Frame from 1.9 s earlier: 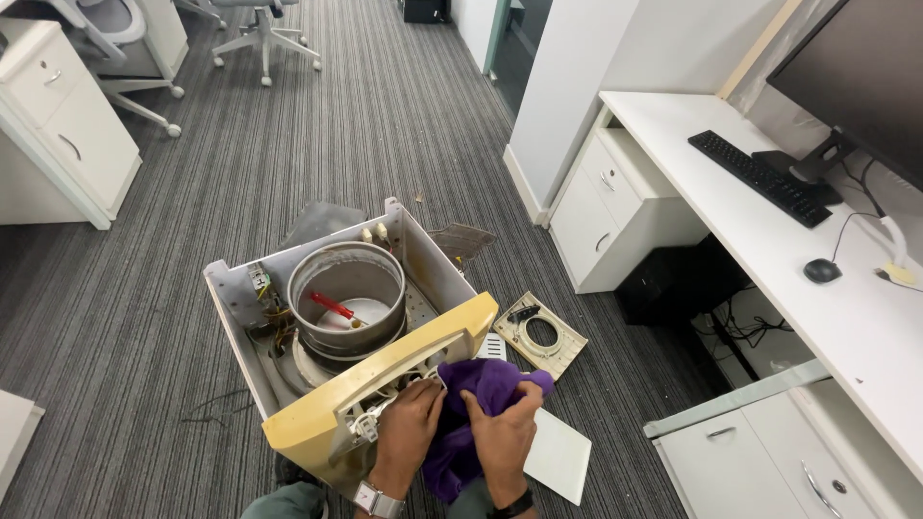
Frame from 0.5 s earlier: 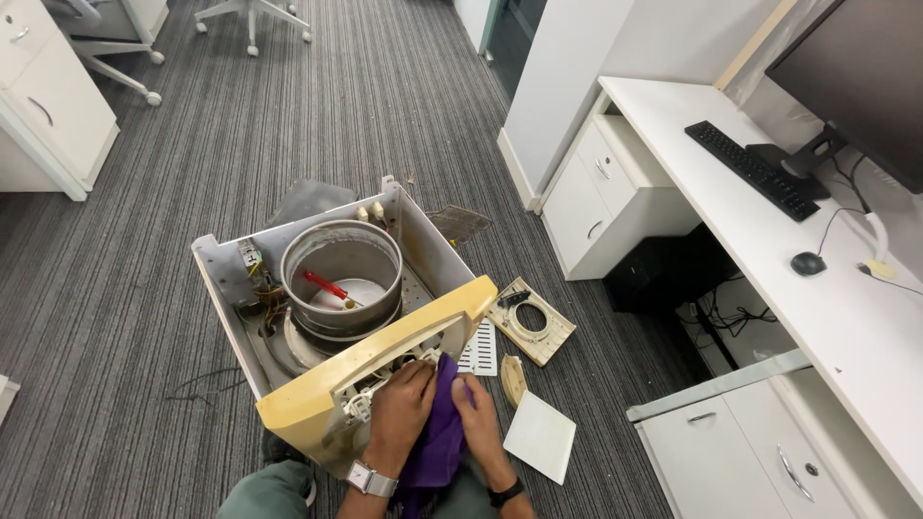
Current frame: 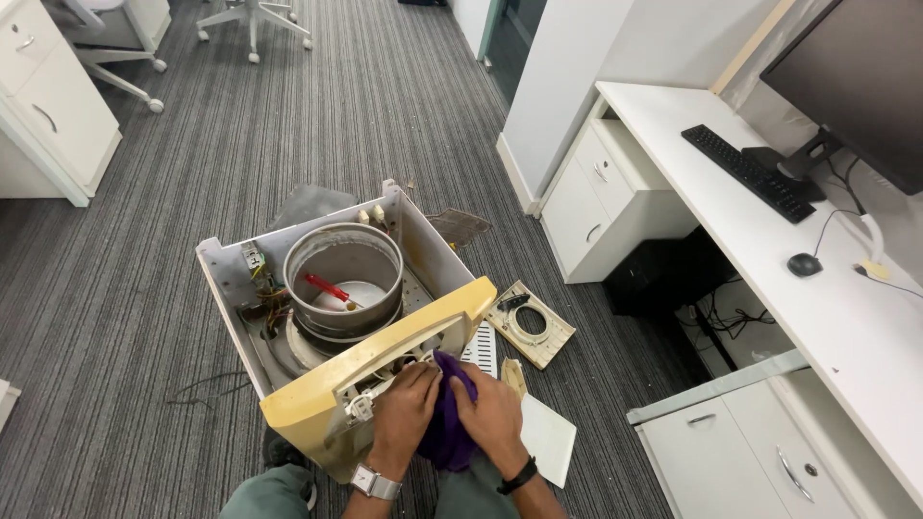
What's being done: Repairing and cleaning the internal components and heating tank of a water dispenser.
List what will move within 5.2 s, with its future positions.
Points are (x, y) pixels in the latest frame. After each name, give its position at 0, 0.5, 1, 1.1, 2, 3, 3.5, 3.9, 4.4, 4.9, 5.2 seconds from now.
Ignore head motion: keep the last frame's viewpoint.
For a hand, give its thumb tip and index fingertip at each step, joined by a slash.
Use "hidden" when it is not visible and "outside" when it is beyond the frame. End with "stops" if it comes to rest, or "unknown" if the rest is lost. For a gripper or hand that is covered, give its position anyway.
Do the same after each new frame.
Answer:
purple cleaning cloth: (450, 414) (440, 419) (441, 424) (436, 420) (460, 393) (455, 425) (456, 416) (446, 423) (444, 438) (442, 419) (449, 419)
left hand: (438, 380)/(436, 370) (438, 379)/(436, 370) (437, 378)/(436, 369) (437, 379)/(435, 371) (427, 389)/(431, 364) (433, 370)/(429, 363) (431, 371)/(430, 363) (428, 371)/(430, 361) (425, 370)/(421, 358) (417, 367)/(416, 363) (416, 369)/(415, 362)
right hand: (456, 377)/(460, 366) (452, 375)/(459, 375) (450, 376)/(457, 374) (449, 372)/(456, 375) (450, 363)/(460, 359) (462, 390)/(472, 378) (461, 388)/(466, 382) (455, 389)/(457, 381) (459, 405)/(464, 397) (453, 390)/(459, 386) (454, 388)/(457, 384)

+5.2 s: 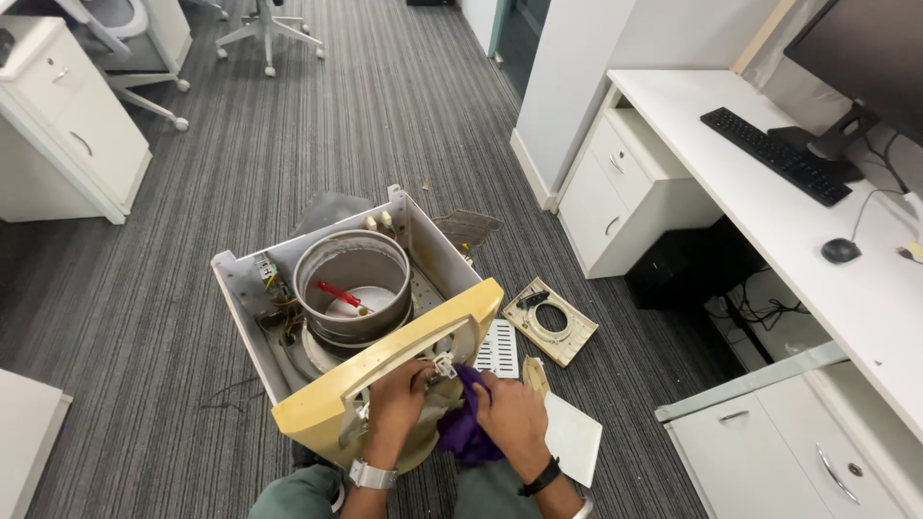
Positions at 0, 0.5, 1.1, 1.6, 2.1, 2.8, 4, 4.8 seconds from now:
purple cleaning cloth: (464, 418) (465, 427) (462, 423) (474, 413) (463, 434) (469, 412) (453, 426) (458, 440)
left hand: (430, 369)/(429, 362) (454, 376)/(433, 361) (445, 361)/(433, 359) (446, 361)/(433, 359) (445, 356)/(433, 350) (443, 355)/(433, 354) (433, 362)/(427, 356) (334, 447)/(334, 431)
right hand: (468, 387)/(471, 382) (479, 397)/(485, 389) (471, 391)/(477, 388) (472, 396)/(476, 378) (472, 403)/(478, 400) (474, 390)/(474, 373) (460, 401)/(463, 387) (482, 390)/(488, 378)

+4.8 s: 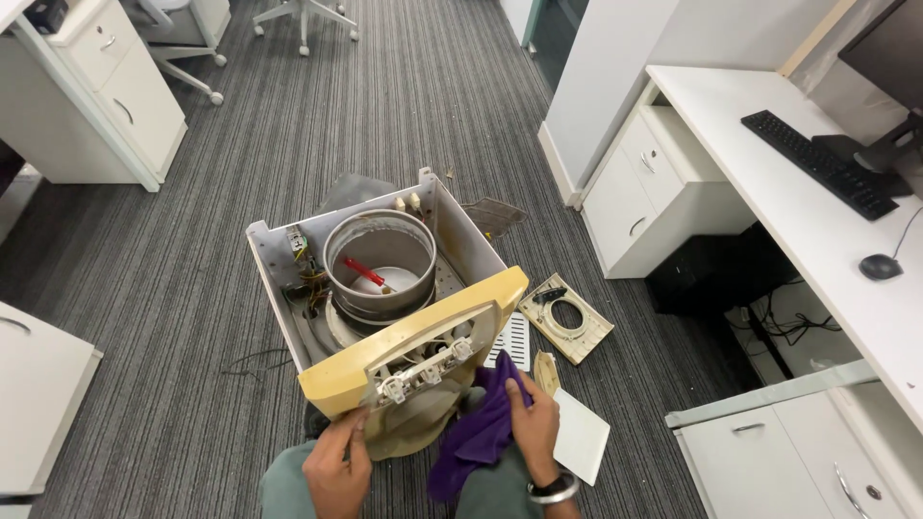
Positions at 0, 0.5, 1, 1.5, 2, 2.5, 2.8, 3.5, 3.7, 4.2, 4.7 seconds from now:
purple cleaning cloth: (479, 430) (409, 445) (425, 456) (401, 434) (405, 462) (414, 442) (417, 445) (439, 461) (460, 442) (435, 438) (435, 429)
left hand: (361, 423)/(361, 408) (361, 428)/(361, 416) (331, 420)/(321, 408) (371, 384)/(323, 350) (370, 383)/(322, 350) (369, 386)/(322, 353) stops
right hand: (506, 383)/(513, 371) (427, 414)/(431, 396) (425, 436)/(427, 419) (406, 426)/(407, 411) (403, 427)/(409, 416) (420, 424)/(423, 413) (421, 426)/(425, 415) (447, 424)/(450, 414) (461, 404)/(468, 391) (444, 416)/(444, 403) (441, 417)/(445, 400)

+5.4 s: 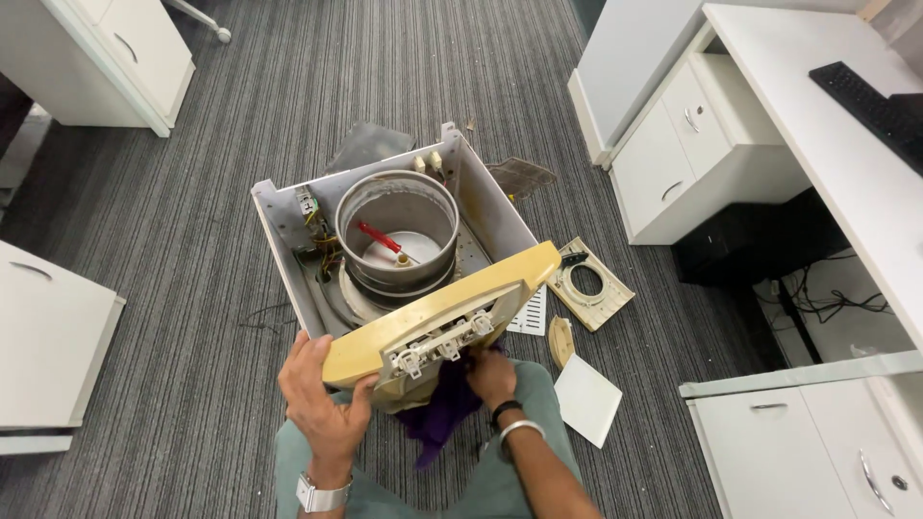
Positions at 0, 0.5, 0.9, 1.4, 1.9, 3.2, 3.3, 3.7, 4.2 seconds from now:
purple cleaning cloth: (441, 407) (441, 375) (436, 399) (449, 390) (438, 394) (408, 427) (419, 430) (432, 437) (460, 451)
left hand: (378, 369)/(321, 338) (375, 368)/(318, 337) (380, 369)/(323, 338) (379, 371)/(321, 339) (378, 370)/(322, 339) (386, 365)/(331, 334) (386, 366)/(332, 334) (368, 375)/(317, 346) (444, 422)/(437, 404)
right hand: (464, 366)/(467, 355) (440, 370)/(446, 364) (458, 366)/(465, 363) (463, 362)/(472, 357) (454, 364)/(463, 358) (424, 402)/(426, 387) (433, 413)/(429, 397) (459, 416)/(445, 403) (474, 418)/(457, 401)

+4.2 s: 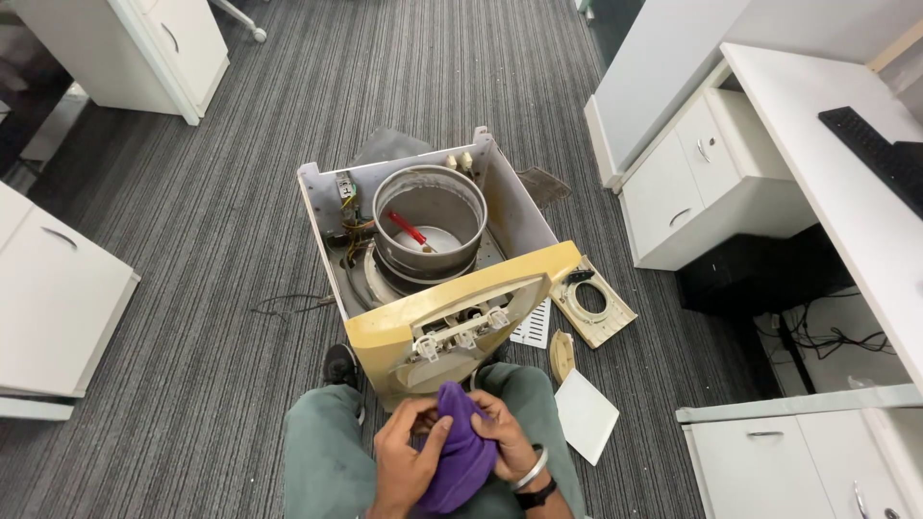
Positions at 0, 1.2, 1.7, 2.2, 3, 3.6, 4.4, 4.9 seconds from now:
purple cleaning cloth: (459, 450) (575, 241) (549, 271) (598, 358) (689, 372) (539, 363) (514, 389) (501, 392)
open water dispenser with steel tank: (434, 267) (434, 265) (428, 271) (465, 387) (490, 423) (507, 415) stops
left hand: (446, 420)/(440, 403) (452, 313)/(415, 302) (362, 174)/(325, 151) (395, 295)/(367, 297) (421, 321)/(394, 321) (428, 317)/(402, 321) (431, 310)/(406, 317) (431, 310)/(407, 315)
right hand: (475, 419)/(459, 403) (577, 195)/(585, 187) (518, 229)/(532, 216) (573, 359)/(575, 335) (738, 376)/(763, 334) (526, 508)/(450, 478) (436, 518)/(432, 500) (440, 510)/(421, 494)

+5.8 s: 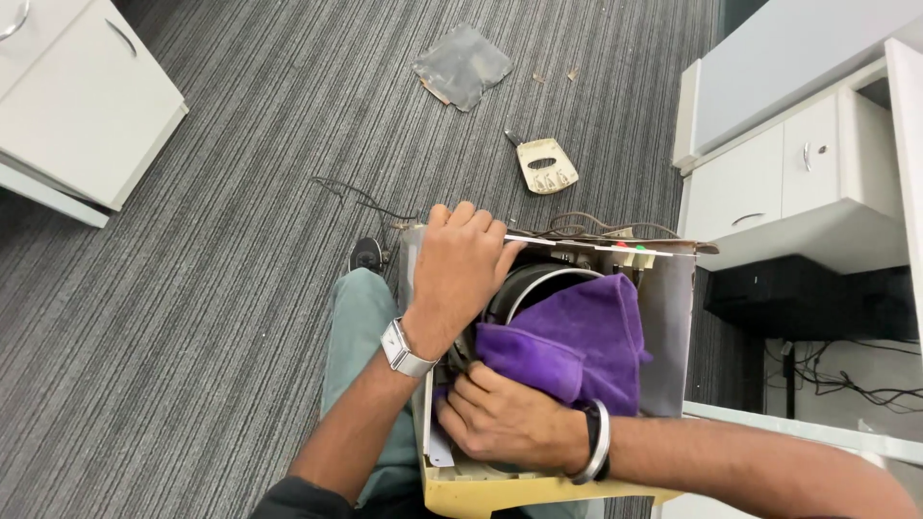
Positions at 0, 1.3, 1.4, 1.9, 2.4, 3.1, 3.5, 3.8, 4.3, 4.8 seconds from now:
purple cleaning cloth: (568, 345) (550, 369) (548, 371) (542, 358) (539, 356) (539, 358) (549, 364) (598, 351) (686, 348) (679, 349)
open water dispenser with steel tank: (551, 371) (560, 370) (560, 373) (566, 371) (566, 368) (573, 367) (564, 367) (553, 345) (552, 309) (549, 328)
left hand: (525, 245)/(496, 242) (529, 243)/(503, 239) (529, 243)/(502, 240) (525, 239)/(512, 242) (524, 237)/(512, 239) (539, 249)/(518, 234) (535, 251)/(507, 236) (529, 256)/(499, 240) (521, 255)/(498, 230) (518, 257)/(493, 234)
right hand: (465, 422)/(461, 401) (455, 422)/(447, 403) (452, 407)/(450, 395) (447, 365)/(451, 349) (431, 356)/(429, 343) (434, 354)/(434, 334) (481, 443)/(488, 439) (600, 443)/(562, 391) (609, 415)/(604, 388) (601, 423)/(585, 397)

